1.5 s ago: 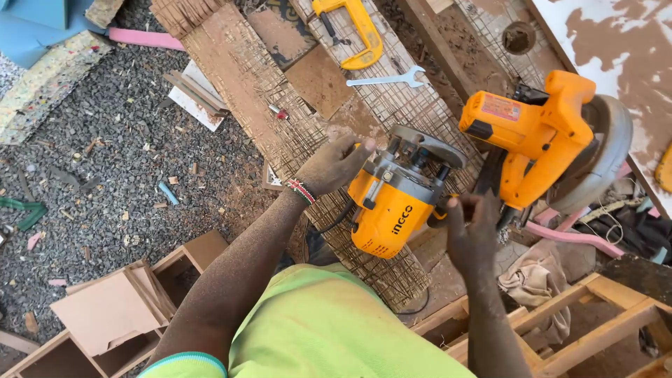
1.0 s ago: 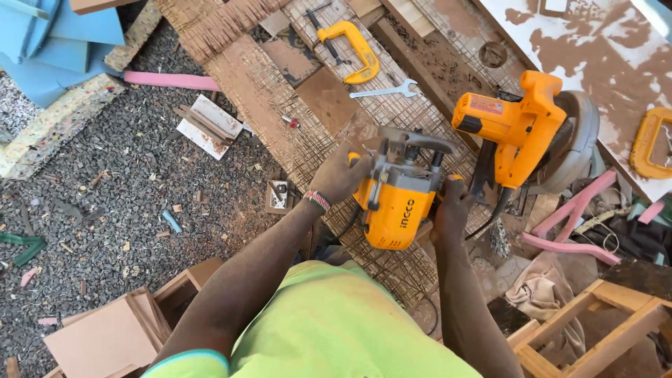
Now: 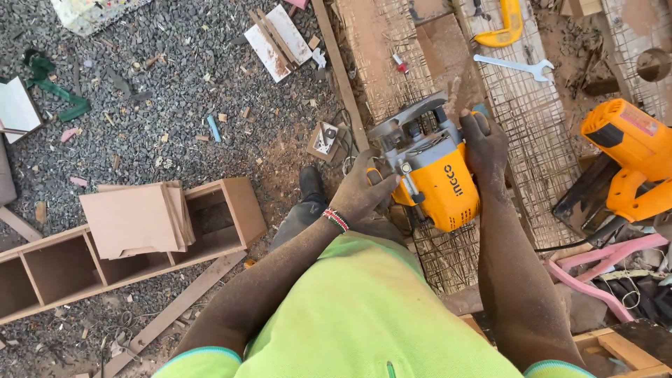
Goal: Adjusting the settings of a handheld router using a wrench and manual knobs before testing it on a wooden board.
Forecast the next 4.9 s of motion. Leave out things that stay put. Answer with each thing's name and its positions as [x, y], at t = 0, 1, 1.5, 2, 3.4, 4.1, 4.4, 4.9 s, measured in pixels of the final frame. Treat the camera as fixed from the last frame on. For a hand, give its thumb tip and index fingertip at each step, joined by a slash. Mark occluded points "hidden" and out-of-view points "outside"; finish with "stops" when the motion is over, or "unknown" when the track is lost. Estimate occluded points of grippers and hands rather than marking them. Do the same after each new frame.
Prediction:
orange and grey plunge router: [430, 168] [429, 166] [426, 165] [419, 157] [449, 152] [405, 160] [413, 156] [418, 163]
left hand: [396, 177]/[380, 153] [394, 180]/[365, 182] [393, 194]/[372, 193] [383, 165]/[373, 164] [419, 156]/[418, 158] [356, 129]/[359, 129] [377, 110]/[365, 132] [405, 82]/[385, 99]
right hand: [464, 111]/[472, 135] [466, 114]/[471, 141] [472, 118]/[477, 139] [459, 111]/[465, 131] [389, 159]/[411, 156] [421, 139]/[416, 135] [467, 124]/[461, 133] [473, 174]/[460, 188]

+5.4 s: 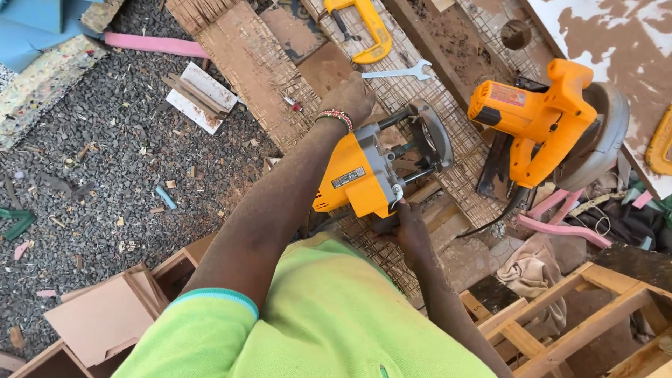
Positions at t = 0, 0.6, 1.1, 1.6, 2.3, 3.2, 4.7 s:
silver open-ended wrench: [397, 72] [397, 72] [375, 77] [376, 83] [396, 52] [385, 106] [378, 117]
left hand: [375, 92]/[361, 92] [364, 118]/[347, 104] [383, 154]/[346, 97] [386, 155]/[344, 96] [383, 153]/[357, 121] stops
right hand: [402, 199]/[395, 208] [412, 186]/[418, 193] [392, 75]/[381, 69] [391, 83]/[375, 72] [391, 45]/[397, 43] [370, 74]/[384, 105] [360, 81]/[373, 94]

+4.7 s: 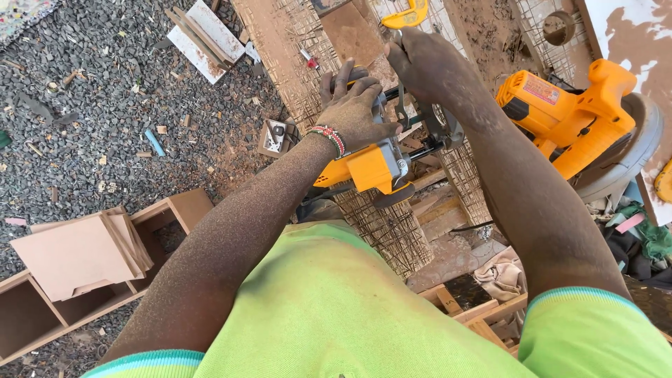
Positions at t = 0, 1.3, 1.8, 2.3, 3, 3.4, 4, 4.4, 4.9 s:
orange and grey plunge router: [380, 158] [381, 157] [381, 159] [380, 167] [359, 140] [366, 141] [378, 153] [384, 155] [381, 159]
silver open-ended wrench: [401, 89] [404, 110] [407, 91] [397, 103] [410, 111] [422, 144] [443, 90] [400, 92] [390, 54]
left hand: [403, 127]/[381, 89] [402, 129]/[380, 90] [401, 127]/[376, 94] [398, 131]/[385, 96] [378, 115]/[361, 92] [388, 117]/[367, 92] [400, 127]/[376, 96] [404, 129]/[379, 97] [404, 130]/[379, 101]
right hand: [389, 45]/[400, 62] [410, 97]/[416, 93] [402, 99]/[409, 111] [389, 96]/[394, 121] [397, 135]/[397, 164] [426, 159]/[418, 144] [464, 52]/[449, 78] [391, 53]/[399, 63] [385, 73]/[396, 89]

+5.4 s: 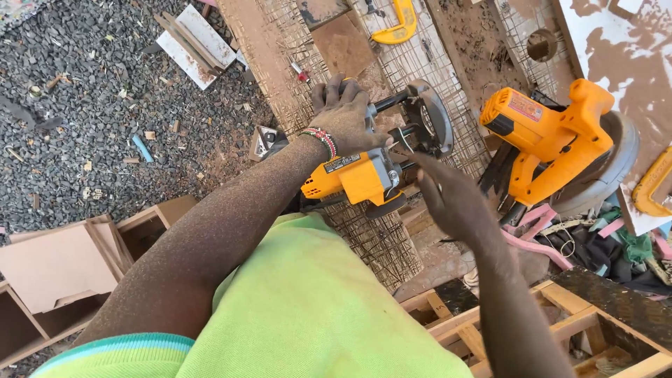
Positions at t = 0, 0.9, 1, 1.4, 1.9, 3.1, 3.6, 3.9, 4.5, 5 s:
silver open-ended wrench: [410, 149] [427, 134] hidden hidden hidden [388, 101] [389, 114] [392, 119] [403, 97] [389, 89]
right hand: [423, 174]/[406, 151] [418, 127]/[408, 122] [413, 177]/[398, 148] [412, 189]/[394, 142] [413, 181]/[393, 134] [376, 39]/[373, 57] [370, 57]/[363, 56] [375, 61]/[367, 64] [390, 108]/[392, 110] [383, 76]/[382, 107]

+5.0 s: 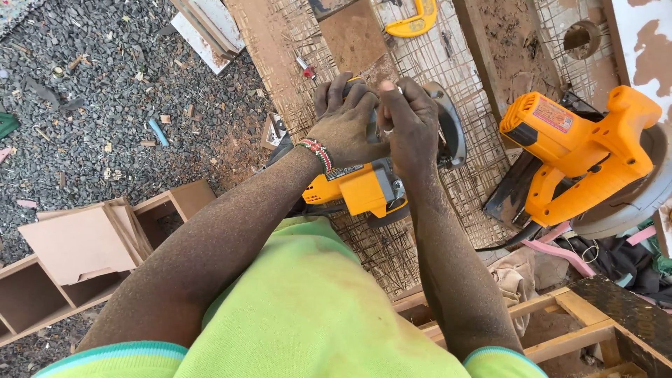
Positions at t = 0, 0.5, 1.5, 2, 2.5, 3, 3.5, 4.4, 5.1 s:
orange and grey plunge router: [374, 176] [366, 163] [376, 175] stops
silver open-ended wrench: [397, 97] [409, 162] [405, 109] [401, 113] [417, 153] [427, 147] [398, 92] [443, 162] [400, 171]
right hand: [390, 82]/[387, 115] [411, 191]/[409, 179] [398, 60]/[408, 81] [390, 54]/[401, 73] [417, 157]/[416, 160] [451, 156]/[432, 151] [384, 68]/[399, 90] [473, 194]/[446, 179] [389, 168]/[393, 163]

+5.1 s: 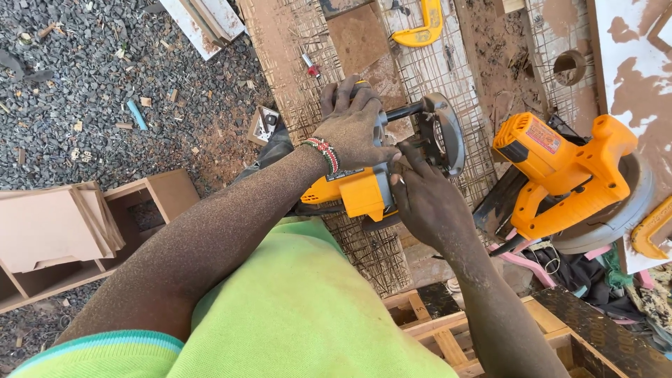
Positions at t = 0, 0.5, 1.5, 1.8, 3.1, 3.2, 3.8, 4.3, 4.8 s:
silver open-ended wrench: [400, 178] [402, 176] [401, 170] [421, 204] [490, 184] [489, 181] [478, 180] [474, 179] [469, 181]
left hand: [398, 153]/[377, 119] [401, 152]/[376, 117] [398, 150]/[378, 115] [399, 153]/[376, 108] [400, 161]/[390, 115] [415, 174]/[405, 135] [405, 160]/[397, 152] [402, 157]/[399, 149] [400, 161]/[398, 151]
right hand: [392, 175]/[393, 170] [393, 168]/[391, 167] [397, 169]/[392, 162] [414, 195]/[406, 198] [434, 130]/[438, 151] [435, 127]/[437, 146] [428, 132]/[433, 144] [426, 132]/[429, 138] [438, 130]/[436, 136]

